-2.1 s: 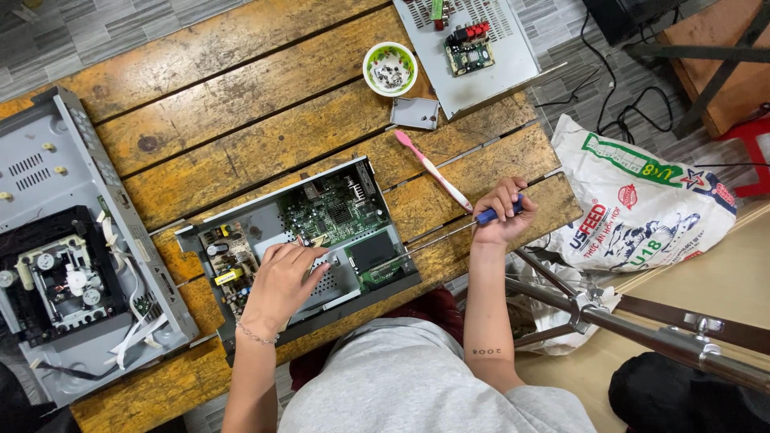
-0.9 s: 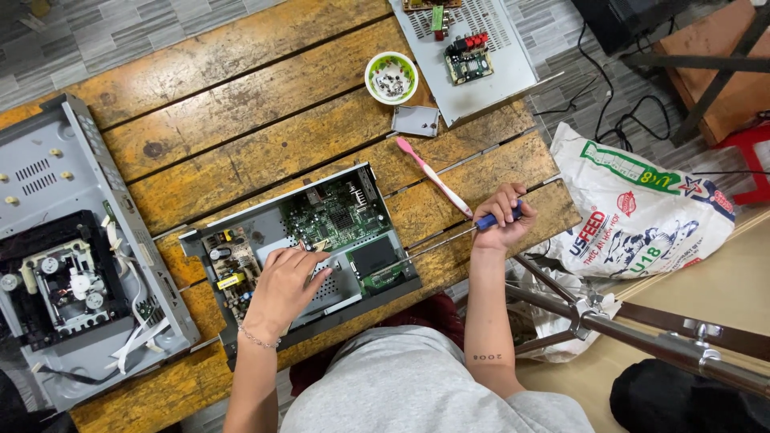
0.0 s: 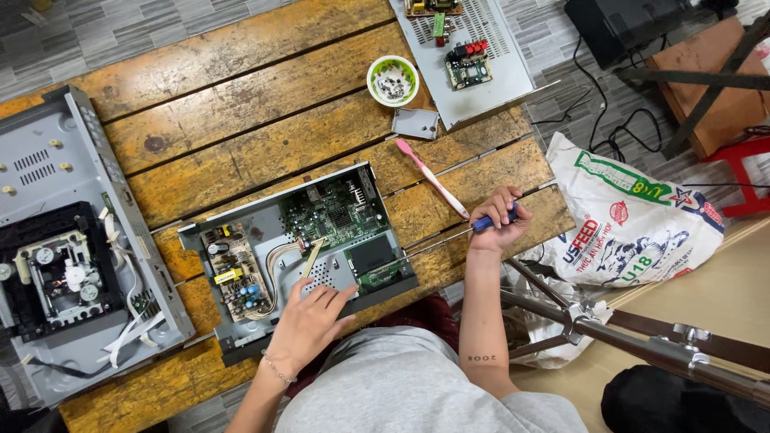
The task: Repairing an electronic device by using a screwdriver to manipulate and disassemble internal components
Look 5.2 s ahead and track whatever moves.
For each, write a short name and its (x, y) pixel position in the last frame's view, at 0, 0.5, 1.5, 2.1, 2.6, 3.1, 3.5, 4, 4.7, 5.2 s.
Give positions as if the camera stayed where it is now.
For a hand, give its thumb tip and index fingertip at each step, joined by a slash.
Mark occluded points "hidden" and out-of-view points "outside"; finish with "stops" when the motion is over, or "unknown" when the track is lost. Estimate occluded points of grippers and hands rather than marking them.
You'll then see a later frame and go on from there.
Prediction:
blue-handled screwdriver: (467, 230) (468, 229) (451, 240) (451, 239) (449, 237) (293, 212) (153, 249) (138, 259) (91, 278) (96, 298)
small open metal device chassis with circuit boards: (300, 259) (303, 243) (305, 244) (303, 243) (302, 243) (307, 241) (311, 234) (313, 235) (311, 236) (315, 242)
left hand: (354, 317)/(354, 287) (371, 285)/(363, 261) (253, 272)/(237, 253) (245, 261)/(235, 250) (248, 263)/(235, 259) (256, 271)/(195, 254) (252, 276)/(189, 260) (254, 277)/(202, 257) (247, 275)/(207, 260) (198, 262)/(198, 257)
right hand: (517, 206)/(519, 198) (520, 210)/(520, 197) (506, 213)/(500, 202) (505, 214)/(500, 200) (507, 207)/(501, 194) (341, 173)/(335, 172) (111, 257)/(133, 248) (94, 272)/(119, 261) (82, 315)/(111, 295) (5, 315)/(34, 326)

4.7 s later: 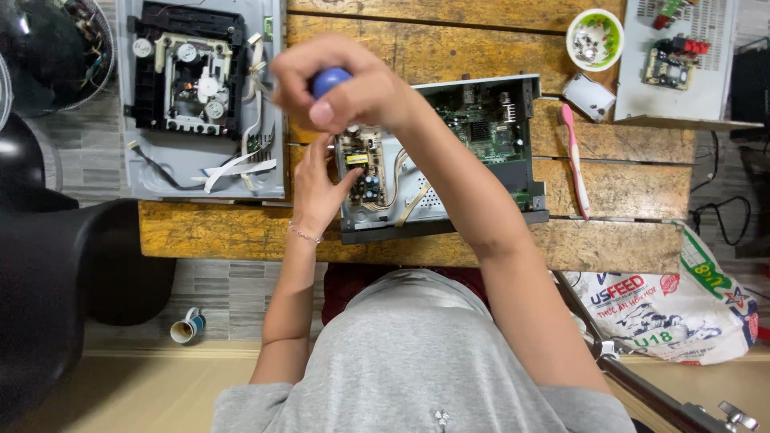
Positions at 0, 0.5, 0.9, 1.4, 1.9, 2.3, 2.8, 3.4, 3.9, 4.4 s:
blue-handled screwdriver: (330, 85) (351, 105) (353, 85) (320, 91) (289, 107) (304, 103) (307, 98) (347, 91) (338, 83) (329, 98)
left hand: (362, 167)/(331, 134) (341, 130)/(339, 125) (343, 126)/(340, 126) (342, 124)/(333, 134) (335, 143)/(328, 153) (347, 134)/(339, 125) (344, 128)/(337, 127) (357, 129)/(346, 125) (326, 136)/(322, 131) (333, 141)/(323, 141)
right hand: (314, 118)/(327, 113) (304, 73)/(288, 103) (318, 53)/(320, 100) (300, 44)/(282, 72) (255, 65)/(266, 89) (259, 110)/(279, 121) (293, 50)/(260, 74) (344, 43)/(316, 56) (314, 87)/(308, 45) (302, 109)/(308, 69)

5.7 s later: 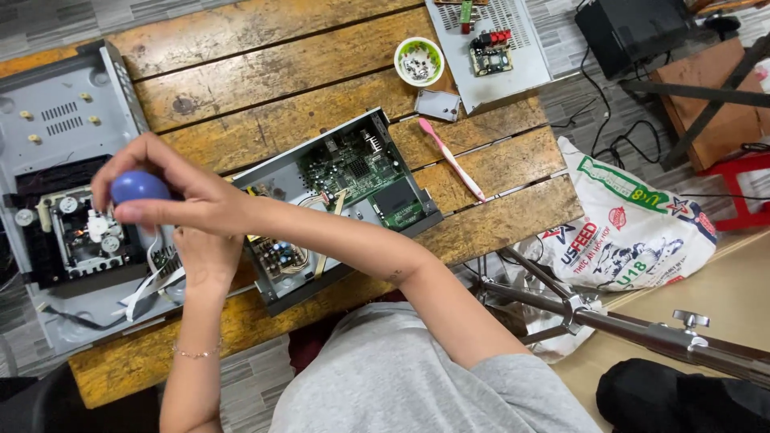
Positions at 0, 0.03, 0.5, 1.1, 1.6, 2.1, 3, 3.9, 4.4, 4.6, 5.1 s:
blue-handled screwdriver: (144, 190) (140, 189) (141, 204) (152, 191) (173, 189) (170, 188) (176, 211) (273, 237) (377, 252) (431, 249) (495, 255)
left hand: (232, 222)/(216, 210) (232, 222)/(216, 210) (235, 227)/(223, 214) (236, 230)/(231, 232) (232, 230)/(229, 229) (236, 227)/(227, 219) (234, 229)/(228, 230) (236, 225)/(229, 225) (243, 226)/(234, 222) (243, 227)/(233, 228) (235, 227)/(227, 231)
right hand: (124, 216)/(111, 186) (123, 213)/(101, 186) (132, 230)/(111, 190) (132, 210)/(113, 172) (156, 198)/(135, 165) (162, 179)/(118, 147) (145, 230)/(135, 209) (239, 270)/(251, 254) (438, 279)/(423, 264) (514, 268)/(500, 259) (572, 263)/(558, 257)

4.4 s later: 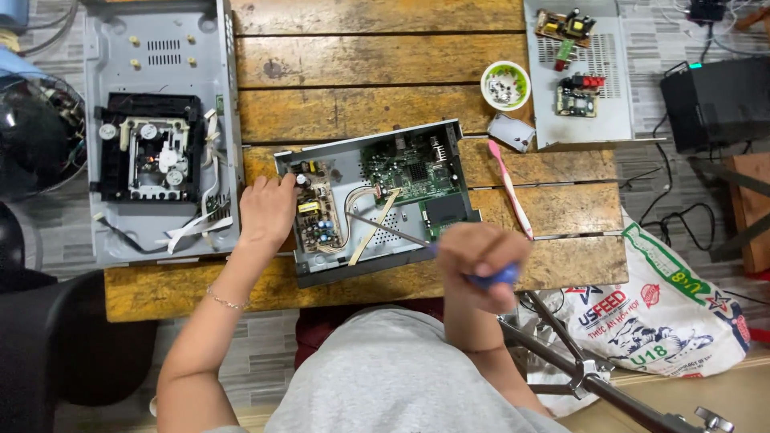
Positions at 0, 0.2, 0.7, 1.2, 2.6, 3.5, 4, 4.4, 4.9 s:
blue-handled screwdriver: (438, 250) (484, 264) (539, 289) (524, 259) (479, 246) stops
left hand: (296, 192)/(288, 186) (296, 193)/(287, 191) (289, 191)/(281, 192) (304, 195)/(291, 196) (490, 91)/(513, 73) (338, 216)/(343, 205) stops
right hand: (495, 293)/(480, 275) (568, 306)/(554, 293) (620, 319)/(605, 309) (595, 270)/(584, 264) (531, 271)/(516, 258) (531, 264)/(512, 253) (531, 261)/(512, 252) (537, 263)/(512, 252) (541, 270)/(513, 255)

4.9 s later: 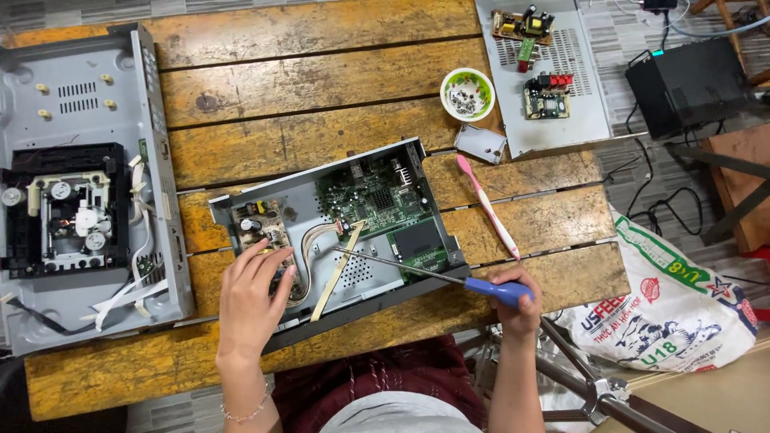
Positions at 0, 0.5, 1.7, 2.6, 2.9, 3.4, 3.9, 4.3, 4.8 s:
left hand: (292, 268)/(290, 251) (293, 267)/(290, 251) (292, 268)/(291, 252) outside outside outside outside outside (326, 315)/(327, 317)
right hand: (528, 299)/(497, 283) (522, 299)/(498, 282) (509, 302)/(495, 287) (492, 299)/(488, 282) (488, 300)/(487, 284) (484, 302)/(482, 284) (490, 306)/(486, 287) (501, 311)/(492, 289) (524, 313)/(510, 286)

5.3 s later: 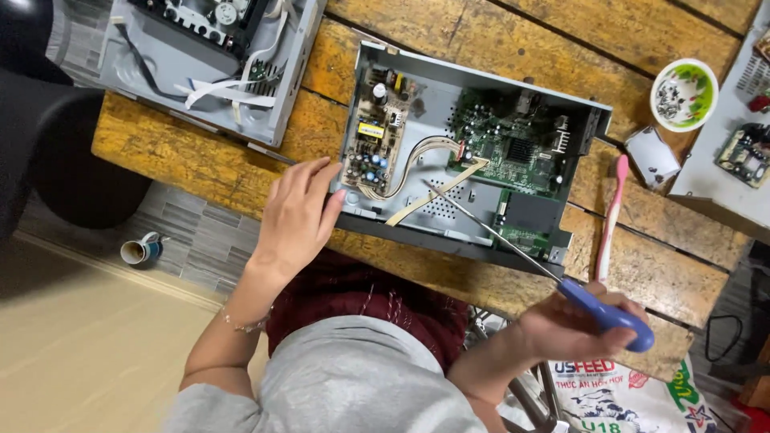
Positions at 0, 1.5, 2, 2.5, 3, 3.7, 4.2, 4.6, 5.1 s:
blue-handled screwdriver: (551, 278) (491, 255) (487, 255) (480, 247) (508, 228) (518, 186) (427, 183) (444, 171) (480, 173)
left hand: (344, 192)/(340, 164) (347, 193)/(339, 162) (348, 192)/(339, 162) (348, 191)/(342, 162) (349, 189)/(343, 161) (351, 189)/(346, 160) (350, 190)/(346, 161) (377, 188)/(369, 158) (392, 168)/(398, 176)
right hand: (629, 333)/(631, 314) (558, 324)/(582, 294) (554, 327)/(579, 295) (538, 300)/(567, 283) (498, 213)/(545, 223) (508, 166)/(550, 158) (436, 223)/(385, 169) (496, 183)/(411, 175) (488, 172)/(463, 116)

